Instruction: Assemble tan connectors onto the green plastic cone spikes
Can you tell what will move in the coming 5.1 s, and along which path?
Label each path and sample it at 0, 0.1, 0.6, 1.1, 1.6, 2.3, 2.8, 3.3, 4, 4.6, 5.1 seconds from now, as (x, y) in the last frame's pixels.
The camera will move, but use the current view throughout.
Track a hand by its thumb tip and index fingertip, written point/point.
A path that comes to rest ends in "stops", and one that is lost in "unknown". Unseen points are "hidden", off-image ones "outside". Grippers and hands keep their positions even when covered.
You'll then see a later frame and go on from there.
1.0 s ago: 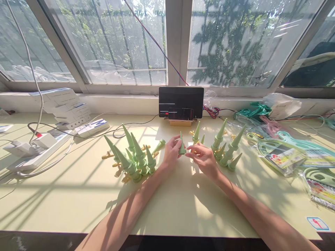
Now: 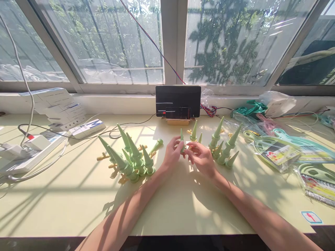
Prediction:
left hand: (185, 140)/(184, 138) (184, 140)/(184, 138) (181, 140)/(182, 137) (185, 141)/(183, 140) (185, 141)/(182, 142) (183, 140)/(184, 146) stops
right hand: (185, 150)/(186, 147) (185, 150)/(187, 148) (185, 150)/(187, 150) (186, 149)/(187, 152) (186, 149)/(187, 151) (193, 144)/(191, 145) stops

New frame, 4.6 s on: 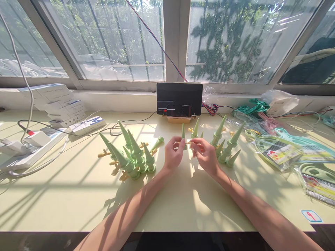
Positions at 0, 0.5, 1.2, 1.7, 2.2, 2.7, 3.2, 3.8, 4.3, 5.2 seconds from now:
green plastic cone spike: (183, 137) (184, 137) (183, 136) (184, 136) (184, 139) (185, 139) (186, 139) (187, 141) (186, 141) (189, 140)
right hand: (192, 143)/(190, 143) (192, 143)/(190, 146) (191, 144)/(189, 143) (189, 145)/(187, 143) (190, 145)/(189, 150) (192, 144)/(190, 150) (191, 145)/(193, 154) (191, 142)/(195, 154) (189, 147)/(195, 158) (190, 146)/(196, 155)

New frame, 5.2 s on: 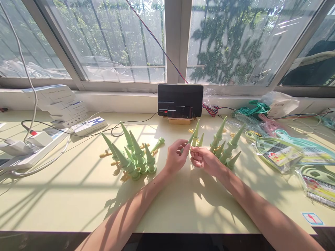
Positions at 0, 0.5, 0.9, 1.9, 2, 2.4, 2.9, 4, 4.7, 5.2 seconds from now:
left hand: (190, 144)/(190, 147) (184, 139)/(189, 146) (187, 142)/(186, 152) (186, 143)/(185, 153) (187, 143)/(186, 153) (187, 143)/(190, 150) (191, 149)/(194, 146) (191, 149)/(194, 142) (191, 149)/(193, 150) (190, 147)/(195, 143)

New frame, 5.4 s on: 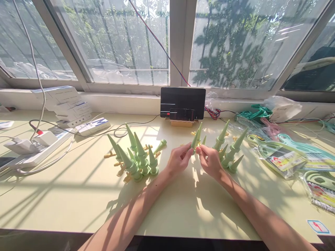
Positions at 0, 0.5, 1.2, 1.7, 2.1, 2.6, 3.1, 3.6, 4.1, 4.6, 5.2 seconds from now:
left hand: (192, 150)/(197, 147) (193, 150)/(197, 143) (194, 150)/(197, 153) (193, 148)/(190, 160) (193, 149)/(194, 156) (194, 151)/(197, 153) (194, 147)/(194, 159) (194, 148)/(196, 155) stops

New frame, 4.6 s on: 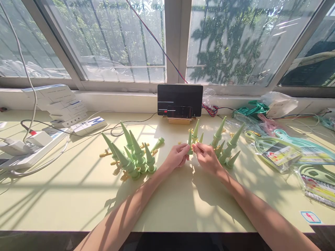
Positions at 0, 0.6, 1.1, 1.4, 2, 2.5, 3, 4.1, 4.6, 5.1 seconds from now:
green plastic cone spike: (189, 143) (191, 143) (190, 143) (190, 141) (192, 145) (190, 144) (185, 145) (171, 140) stops
tan plastic connector: (193, 145) (194, 146) (193, 145) hidden hidden hidden (189, 148) (177, 142) (176, 141) hidden
left hand: (192, 145)/(192, 154) (192, 147)/(193, 154) (192, 145)/(192, 155) (193, 145)/(193, 155) (193, 147)/(192, 159) (190, 142)/(189, 155) (189, 142)/(186, 148) (171, 134)/(173, 138) (171, 135)/(174, 139) (175, 139)/(173, 134)
right hand: (193, 145)/(199, 155) (194, 141)/(200, 154) (193, 144)/(201, 155) (190, 148)/(198, 156) (191, 150)/(199, 158) (191, 149)/(198, 158) (187, 152)/(192, 159) (178, 162)/(171, 159) (184, 152)/(175, 149) (182, 149)/(180, 153)

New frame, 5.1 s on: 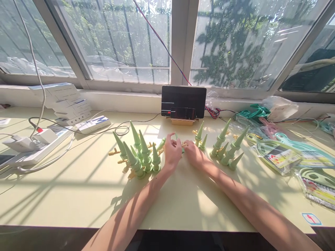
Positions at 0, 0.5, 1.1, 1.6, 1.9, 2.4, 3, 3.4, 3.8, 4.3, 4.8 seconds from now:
green plastic cone spike: (176, 141) (184, 154) (187, 161) (186, 159) stops
left hand: (180, 139)/(177, 134) (185, 151)/(186, 144) (186, 146)/(183, 149) (195, 151)/(195, 152) (211, 169)/(210, 174) (214, 177)/(211, 183) (213, 177)/(208, 183) (214, 178)/(208, 184) (215, 175)/(208, 184) (213, 173)/(209, 183) (215, 173)/(208, 181)
right hand: (185, 149)/(183, 154) (196, 154)/(191, 152) unknown

